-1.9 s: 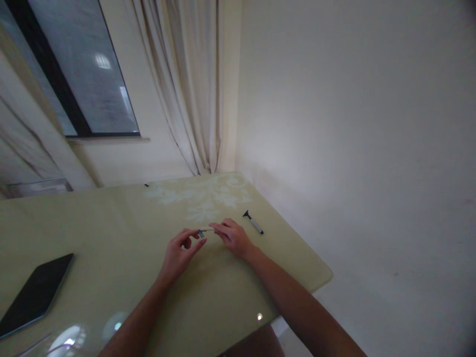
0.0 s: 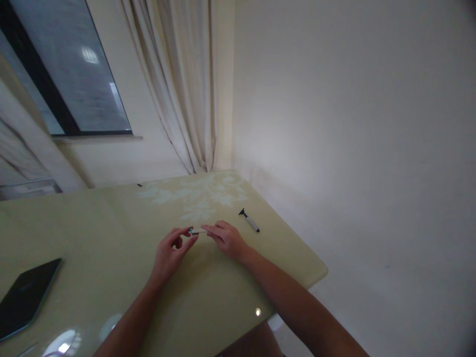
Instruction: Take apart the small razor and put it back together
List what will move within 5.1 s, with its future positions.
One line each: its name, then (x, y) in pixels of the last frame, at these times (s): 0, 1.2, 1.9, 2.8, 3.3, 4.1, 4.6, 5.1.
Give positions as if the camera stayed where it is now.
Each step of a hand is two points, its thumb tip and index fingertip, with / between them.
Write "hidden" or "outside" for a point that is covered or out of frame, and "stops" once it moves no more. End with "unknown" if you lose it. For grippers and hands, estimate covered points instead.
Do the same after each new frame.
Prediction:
black and silver razor handle: (251, 221) (251, 221) (251, 221) (207, 237) (187, 238) (187, 238) (186, 235) (180, 238)
white toothbrush with dark bristles: (205, 232) (253, 212) (252, 211) (257, 217) (257, 217) (199, 231) (197, 236) (193, 241)
small razor blade cartridge: (192, 232) (233, 225) (232, 226) (175, 242) (174, 238) stops
small razor blade cartridge: (242, 211) (242, 211) (242, 211) (198, 221) (183, 224) (183, 224) (182, 224) (176, 226)
left hand: (194, 235)/(191, 229) (235, 228)/(232, 221) (234, 229)/(231, 223) (178, 246)/(178, 237) (176, 242)/(176, 236) (174, 241)/(173, 235) (190, 242)/(180, 254) (185, 247)/(177, 259)
right hand: (207, 234)/(200, 227) (252, 210)/(253, 212) (247, 212)/(249, 215) (203, 230)/(207, 231) (220, 218)/(224, 215) (200, 238)/(197, 231) (196, 236)/(195, 233) (191, 237)/(191, 234)

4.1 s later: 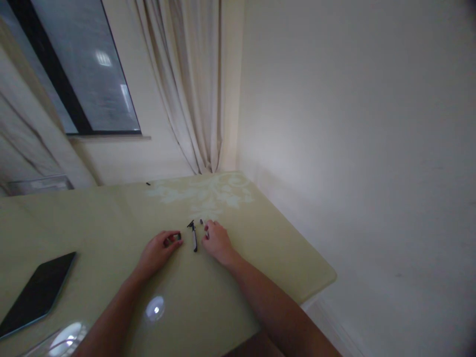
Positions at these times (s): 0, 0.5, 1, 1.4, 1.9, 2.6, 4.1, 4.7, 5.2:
black and silver razor handle: (194, 238) (193, 234) (187, 237) (188, 238) (195, 231) (203, 242) (223, 225) (214, 226) (212, 232)
white toothbrush with dark bristles: (206, 231) (204, 235) (200, 240) stops
small razor blade cartridge: (179, 236) (179, 236) (179, 236) (179, 236) (179, 236) hidden (180, 237) (187, 228) (200, 231)
small razor blade cartridge: (190, 223) (190, 223) (184, 225) (184, 225) (192, 211) (187, 233) (247, 222) stops
left hand: (181, 240)/(180, 234) (197, 242)/(188, 253) (192, 246)/(184, 257) (194, 244)/(183, 257) (198, 243)/(192, 251) (187, 237)/(190, 227) (181, 239)/(182, 235) (188, 234)/(187, 227) (202, 237)/(200, 224)
right hand: (206, 237)/(203, 230) (203, 236)/(202, 232) (198, 237)/(198, 234) (201, 232)/(202, 231) (195, 222)/(193, 226) (193, 231)/(196, 243) (217, 209)/(213, 221) (203, 226)/(204, 231) (201, 234)/(199, 233)

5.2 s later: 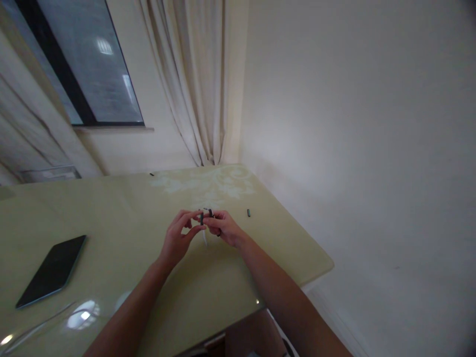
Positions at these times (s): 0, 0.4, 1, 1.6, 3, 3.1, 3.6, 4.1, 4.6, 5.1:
black and silver razor handle: (214, 220) (216, 217) (215, 214) (216, 214) (212, 219) (213, 219) (213, 215) (247, 200) (256, 205) (256, 214)
white toothbrush with dark bristles: (204, 234) (204, 234) (204, 234) (204, 234) (204, 234) (204, 234) (204, 234) (204, 234) (201, 226) (249, 197)
small razor blade cartridge: (202, 218) (204, 216) (198, 214) (196, 214) (197, 217) (198, 217) (198, 213) (241, 193) (252, 202) hidden
left hand: (204, 224)/(203, 212) (196, 215)/(200, 215) (198, 220)/(200, 211) (198, 221)/(199, 207) (200, 223)/(199, 213) (200, 223)/(199, 213) (201, 220)/(199, 211) (204, 224)/(198, 226) (201, 234)/(195, 244) (232, 211)/(231, 215)
right hand: (204, 221)/(202, 221) (203, 223)/(206, 222) (204, 218)/(203, 213) (206, 213)/(203, 215) (201, 219)/(198, 221) (201, 218)/(199, 221) (203, 216)/(200, 218) (241, 198)/(239, 203) (253, 200)/(252, 204) (234, 200)/(230, 206)

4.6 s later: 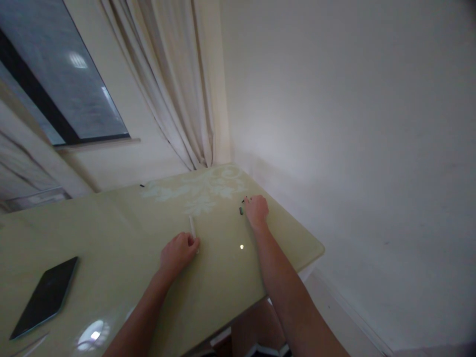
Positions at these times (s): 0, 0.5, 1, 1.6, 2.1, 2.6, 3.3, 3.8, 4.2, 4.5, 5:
black and silver razor handle: (248, 202) (247, 212) stops
white toothbrush with dark bristles: (193, 231) (238, 196) (243, 199) (247, 202) (220, 200) (196, 214) (200, 215) (197, 217) (193, 214) (194, 216) (190, 224)
small razor blade cartridge: (241, 210) (234, 213) (228, 215) (188, 229) (190, 228) (193, 229) (196, 231) (194, 224) (190, 225) (181, 222) (181, 223)
left hand: (196, 239)/(191, 249) (224, 212)/(225, 216) (229, 218)/(228, 214) (192, 231)/(187, 224) (196, 233)/(189, 223) (196, 233)/(192, 223) (196, 235)/(196, 223) (196, 234)/(194, 221) (192, 231)/(190, 221) (185, 227)/(183, 219) (184, 227)/(183, 218)
right hand: (244, 198)/(244, 202) (225, 201)/(222, 207) unknown

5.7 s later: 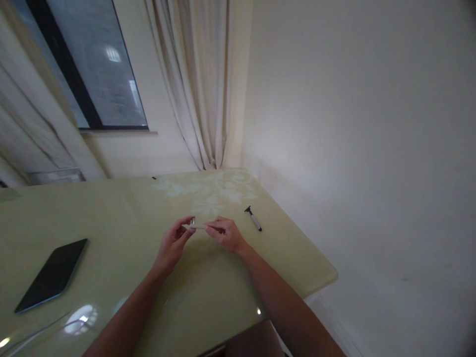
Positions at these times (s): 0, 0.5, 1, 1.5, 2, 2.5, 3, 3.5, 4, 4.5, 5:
black and silver razor handle: (254, 220) (254, 220) (254, 220) (254, 220) (254, 220) (254, 220) (254, 220) (256, 215) (256, 215) (242, 215) (189, 222)
white toothbrush with dark bristles: (204, 227) (209, 221) (206, 226) (205, 225) (243, 199) (270, 209) (270, 213) stops
small razor blade cartridge: (247, 208) (247, 208) (247, 208) (247, 208) (247, 208) (247, 208) (247, 208) (247, 209) (248, 208) (237, 207) (189, 216)
small razor blade cartridge: (193, 222) (193, 224) (190, 223) (193, 222) (195, 226) (235, 221) (238, 221) (239, 221) (235, 219) (183, 230) (173, 229)
left hand: (195, 226)/(193, 218) (195, 227)/(194, 218) (194, 227)/(192, 218) (195, 228)/(194, 219) (197, 230)/(195, 222) (235, 226)/(232, 220) (240, 226)/(236, 219) (240, 224)/(236, 218) (235, 223)/(231, 218) (183, 236)/(182, 231) (174, 232)/(174, 227)
right hand: (206, 226)/(203, 223) (209, 223)/(205, 219) (206, 225)/(202, 221) (207, 225)/(204, 222) (240, 199)/(234, 201) (267, 211)/(265, 213) (265, 214)/(265, 211) (251, 216)/(252, 217) (251, 217)/(251, 216) (241, 219)/(239, 217) (192, 226)/(192, 220)

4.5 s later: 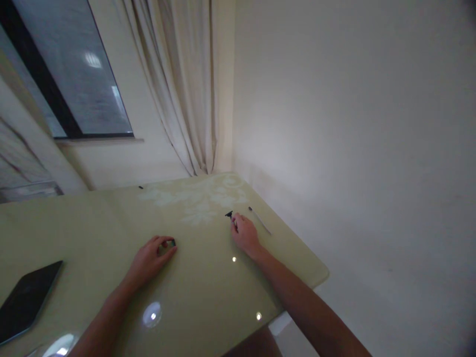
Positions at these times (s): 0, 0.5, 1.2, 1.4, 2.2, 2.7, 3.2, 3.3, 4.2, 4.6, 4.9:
black and silver razor handle: (234, 221) (177, 234) (183, 238) (179, 239) (191, 246) (191, 251) (244, 205) (249, 204) (196, 228) (194, 238) (202, 231)
white toothbrush with dark bristles: (260, 220) (260, 220) (231, 223) (194, 230) stops
small razor blade cartridge: (228, 213) (179, 227) (184, 226) (180, 226) (179, 235) (172, 240) (227, 228) (230, 226) stops
small razor blade cartridge: (173, 242) (162, 242) (160, 243) (160, 243) (160, 243) (160, 243) (160, 243) (160, 243) (181, 234) (187, 236) (190, 235)
left hand: (174, 248)/(172, 243) (164, 245)/(164, 240) (183, 243)/(176, 251) (185, 246)/(177, 258) (178, 241)/(180, 234) (171, 246)/(172, 237) (224, 233)/(223, 227) (228, 230)/(228, 225) (182, 240)/(180, 230) (187, 241)/(187, 230) (177, 235)/(188, 242)
right hand: (234, 225)/(231, 223) (183, 237)/(183, 230) (236, 226)/(231, 222) (199, 238)/(198, 231) (182, 233)/(180, 246) (180, 238)/(183, 253) (242, 200)/(232, 214) (247, 200)/(238, 212) (188, 228)/(191, 237) (188, 234)/(191, 240) (190, 239)/(194, 239)

